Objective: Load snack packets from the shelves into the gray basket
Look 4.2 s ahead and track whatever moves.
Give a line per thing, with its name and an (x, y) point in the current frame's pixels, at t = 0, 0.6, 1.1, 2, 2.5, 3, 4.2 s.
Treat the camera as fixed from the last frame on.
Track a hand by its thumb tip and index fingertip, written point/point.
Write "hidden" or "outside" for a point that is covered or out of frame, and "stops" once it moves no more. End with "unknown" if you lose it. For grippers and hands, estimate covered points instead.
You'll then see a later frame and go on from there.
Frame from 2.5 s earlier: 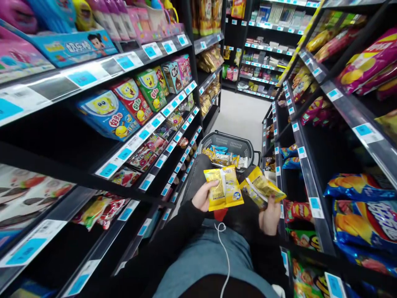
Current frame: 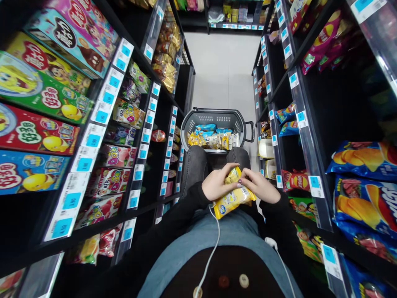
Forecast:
yellow snack packet: (232, 195) (230, 197) (224, 176) (197, 135) (199, 135) (199, 137) hidden
yellow snack packet: hidden hidden (235, 197) (232, 191) (232, 190) (233, 190) (244, 188)
left hand: (241, 185)/(240, 165) (235, 198)/(238, 184) (216, 178)/(216, 169) (211, 136)/(209, 134) (212, 137)/(210, 136) (215, 143)/(213, 138) (238, 187)/(239, 183)
right hand: (238, 179)/(243, 183) (233, 187)/(233, 179) (235, 170)/(238, 172) (235, 184)/(242, 174) (236, 182)/(242, 173) (237, 182)/(243, 172) (255, 190)/(253, 191)

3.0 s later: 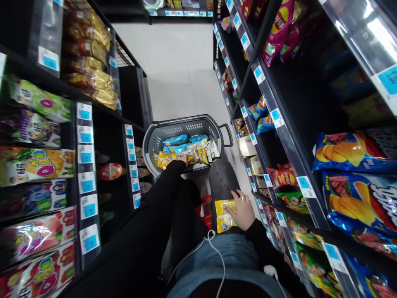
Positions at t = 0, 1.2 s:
yellow snack packet: (226, 215) (238, 223)
left hand: (191, 160)/(188, 155) (232, 228)/(231, 219)
right hand: (228, 205)/(232, 190) (252, 225)/(249, 224)

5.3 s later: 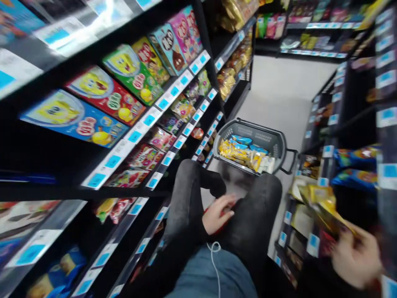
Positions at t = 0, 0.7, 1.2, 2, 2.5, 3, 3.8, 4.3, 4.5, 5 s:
yellow snack packet: (326, 211) (209, 260) (207, 265) (207, 262) (203, 259) (205, 255) (219, 219) (247, 141) (244, 143) (248, 141)
left hand: (234, 212)/(238, 199) (199, 270)/(208, 244) (199, 275)/(198, 269) (202, 277)/(198, 264) (196, 273)/(190, 270) (196, 271)/(189, 260) (205, 208)/(213, 205) (201, 183)/(193, 174) stops
right hand: (347, 230)/(346, 223) (229, 269)/(244, 239) (221, 271)/(215, 270) (213, 272)/(214, 270) (213, 268)/(217, 264) (214, 260)/(230, 263) (220, 222)/(222, 211) (249, 142)/(248, 140) (244, 143)/(245, 143) (248, 141)/(251, 141)

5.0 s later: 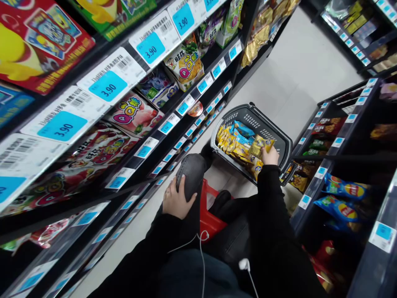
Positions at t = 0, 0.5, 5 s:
yellow snack packet: (262, 147) (256, 164) hidden
left hand: (193, 192)/(182, 176) (194, 192)/(182, 176) (232, 202)/(233, 185)
right hand: (263, 148)/(265, 147) (260, 163)/(263, 161) (317, 240)/(319, 237)

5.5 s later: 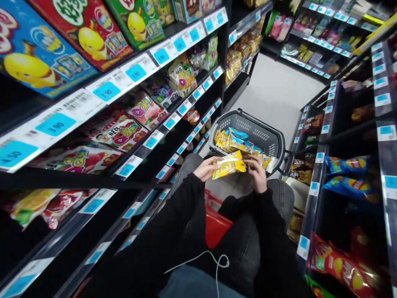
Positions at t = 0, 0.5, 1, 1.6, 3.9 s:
yellow snack packet: (229, 165) (225, 166) (227, 167) (228, 166) (217, 133)
left hand: (220, 168)/(222, 159) (224, 171)/(224, 161) (225, 167)/(222, 164) (224, 167)/(221, 163) (222, 177)/(223, 176)
right hand: (249, 168)/(243, 161) (232, 171)/(233, 164) (232, 170)/(232, 166) (234, 168)/(234, 163) (213, 139)/(219, 133)

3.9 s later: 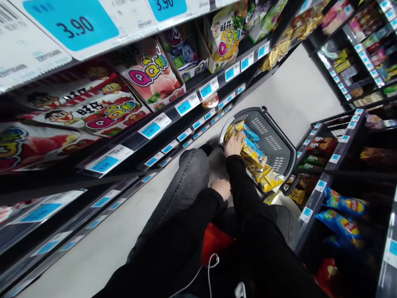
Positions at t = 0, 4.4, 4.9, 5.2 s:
gray shopping basket: (259, 151) hidden hidden (253, 139)

